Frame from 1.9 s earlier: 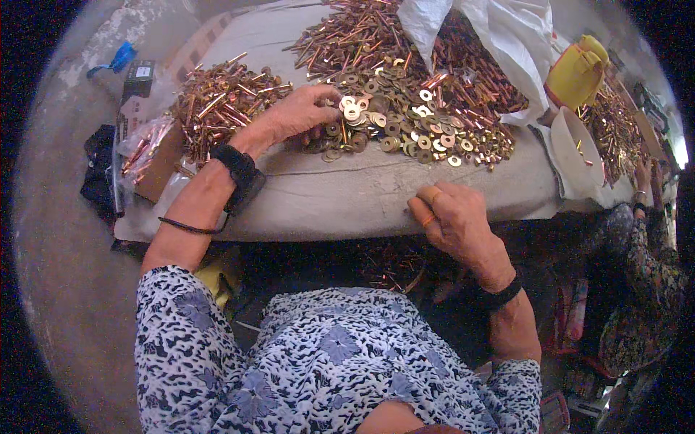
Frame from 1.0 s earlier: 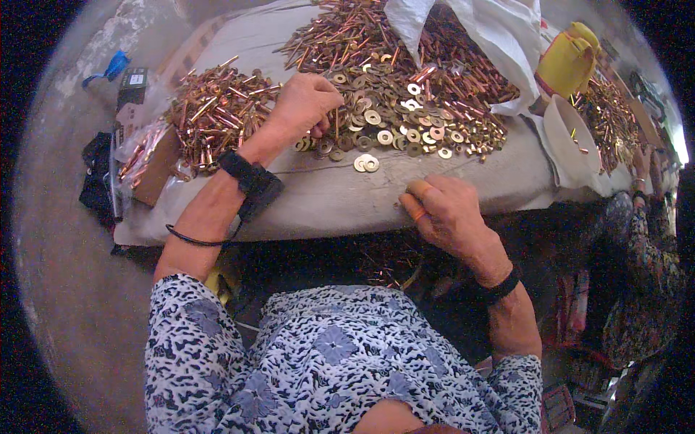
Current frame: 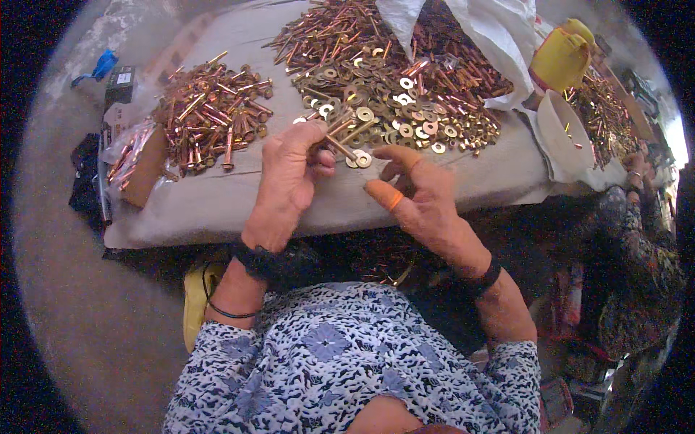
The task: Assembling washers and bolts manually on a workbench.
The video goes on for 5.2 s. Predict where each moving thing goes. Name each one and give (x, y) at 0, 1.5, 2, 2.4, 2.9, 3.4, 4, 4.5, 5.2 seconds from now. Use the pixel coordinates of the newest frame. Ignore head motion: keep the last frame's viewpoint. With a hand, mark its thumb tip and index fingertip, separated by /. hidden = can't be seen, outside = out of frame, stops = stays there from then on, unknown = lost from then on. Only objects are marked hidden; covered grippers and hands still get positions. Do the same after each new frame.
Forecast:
bunch of long brass bolts: (335, 139) (370, 172) (317, 166) (323, 171) (317, 175) (298, 172) (302, 174) (306, 173) (312, 175)
copper-coloured anchor sleeve: hidden hidden hidden hidden hidden hidden hidden (342, 156) (365, 136)
flat brass washer: (363, 159) (363, 159) (363, 159) (365, 160) (341, 172) (316, 185) (320, 188) (323, 186) (328, 188)
left hand: (320, 126)/(324, 128) (382, 182)/(386, 193) (326, 177)/(330, 179) (333, 183)/(336, 188) (329, 187)/(332, 193) (308, 185)/(313, 187) (313, 188)/(318, 190) (317, 186)/(322, 187) (325, 187)/(328, 188)
right hand: (373, 185)/(382, 153) (393, 157)/(393, 143) (379, 166)/(381, 157) (378, 160)/(376, 149) (358, 176)/(352, 162) (353, 124)/(329, 109) (352, 134)/(342, 123) (362, 156)/(349, 138) (365, 159)/(363, 120)

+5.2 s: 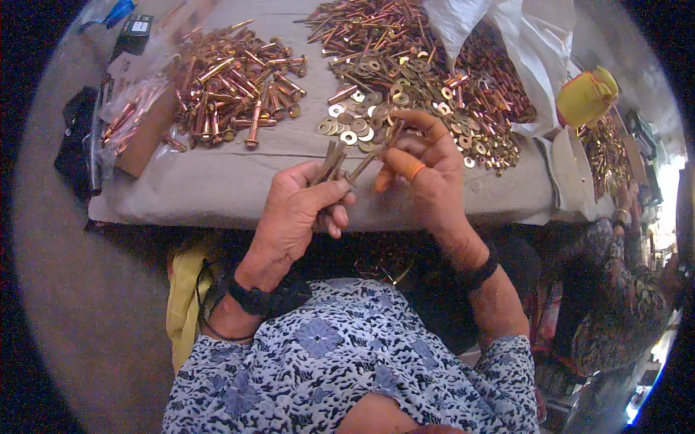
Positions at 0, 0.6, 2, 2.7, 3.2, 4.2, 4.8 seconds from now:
bunch of long brass bolts: (332, 165) (336, 161) (360, 183) (363, 188) (364, 189) (369, 186) (331, 150)
copper-coloured anchor sleeve: (394, 135) (364, 186) (385, 193) (388, 197) (389, 199) (395, 196) (358, 150)
flat brass washer: (349, 181) (346, 195) hidden hidden hidden hidden hidden
left hand: (345, 180)/(345, 181) (351, 175)/(356, 180) (372, 196)/(370, 203) (374, 203)/(372, 206) (376, 206)/(374, 206) (379, 200)/(377, 202) (348, 158)/(349, 160)
right hand: (391, 158)/(394, 118) (385, 178)/(384, 168) (431, 171)/(429, 162) (410, 193)/(409, 183) (412, 193)/(407, 188) (417, 182)/(416, 176) (446, 182)/(428, 166)

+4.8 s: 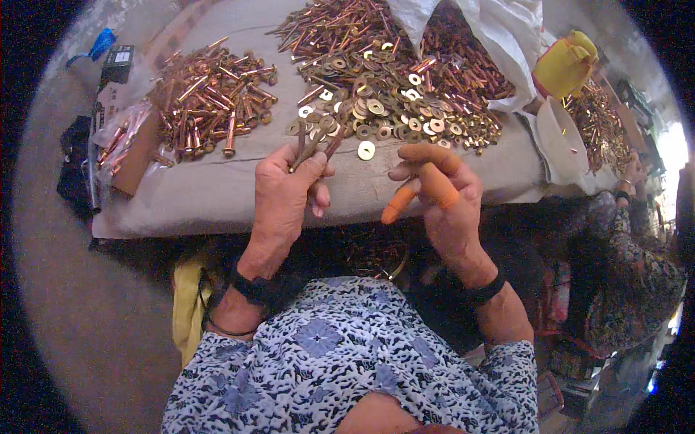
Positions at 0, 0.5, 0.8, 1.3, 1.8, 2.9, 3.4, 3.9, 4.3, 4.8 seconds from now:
bunch of long brass bolts: (306, 150) (335, 171) (336, 172) (344, 181) hidden (343, 172) (339, 163) (335, 156) (341, 173) (346, 181)
copper-coloured anchor sleeve: (332, 146) (359, 175) (361, 176) (369, 189) hidden hidden hidden hidden hidden hidden
copper-coloured anchor sleeve: hidden hidden hidden hidden hidden hidden hidden (437, 113) (404, 152) (398, 164)
flat brass washer: (366, 150) (366, 150) (366, 150) (366, 150) (367, 149) (373, 161) (355, 168) (345, 170) (351, 181) (355, 189)
left hand: (323, 155)/(325, 158) (347, 181)/(348, 182) (348, 184)/(351, 183) (354, 193)/(355, 191) (171, 63)/(176, 72) (352, 183)/(352, 190) (347, 166)/(354, 170) (341, 168)/(345, 178) (350, 186)/(343, 206) (353, 194)/(346, 207)
right hand: (419, 165)/(401, 152) (384, 164)/(380, 155) (389, 159)/(387, 160) (386, 175)/(390, 179) (376, 159)/(383, 149) (383, 165)/(381, 152) (441, 119)/(449, 105) (452, 123)/(457, 117) (422, 154)/(424, 139) (421, 160)/(418, 144)

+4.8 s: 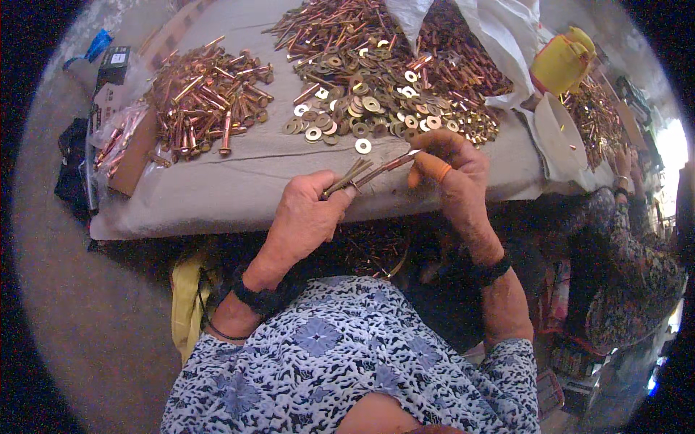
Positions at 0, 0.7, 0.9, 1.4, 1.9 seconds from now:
bunch of long brass bolts: (345, 179) (359, 198) (362, 190) (349, 178) (343, 177)
copper-coloured anchor sleeve: (397, 162) (388, 185) (385, 191) (374, 180) (370, 178)
left hand: (352, 192)/(345, 206) (373, 202)/(372, 215) (372, 202)/(367, 216) (361, 188)/(353, 212) (357, 188)/(349, 209)
right hand: (420, 158)/(417, 142) (385, 194)/(389, 191) (402, 182)/(401, 184) (453, 139)/(458, 136) (439, 151)/(444, 143)

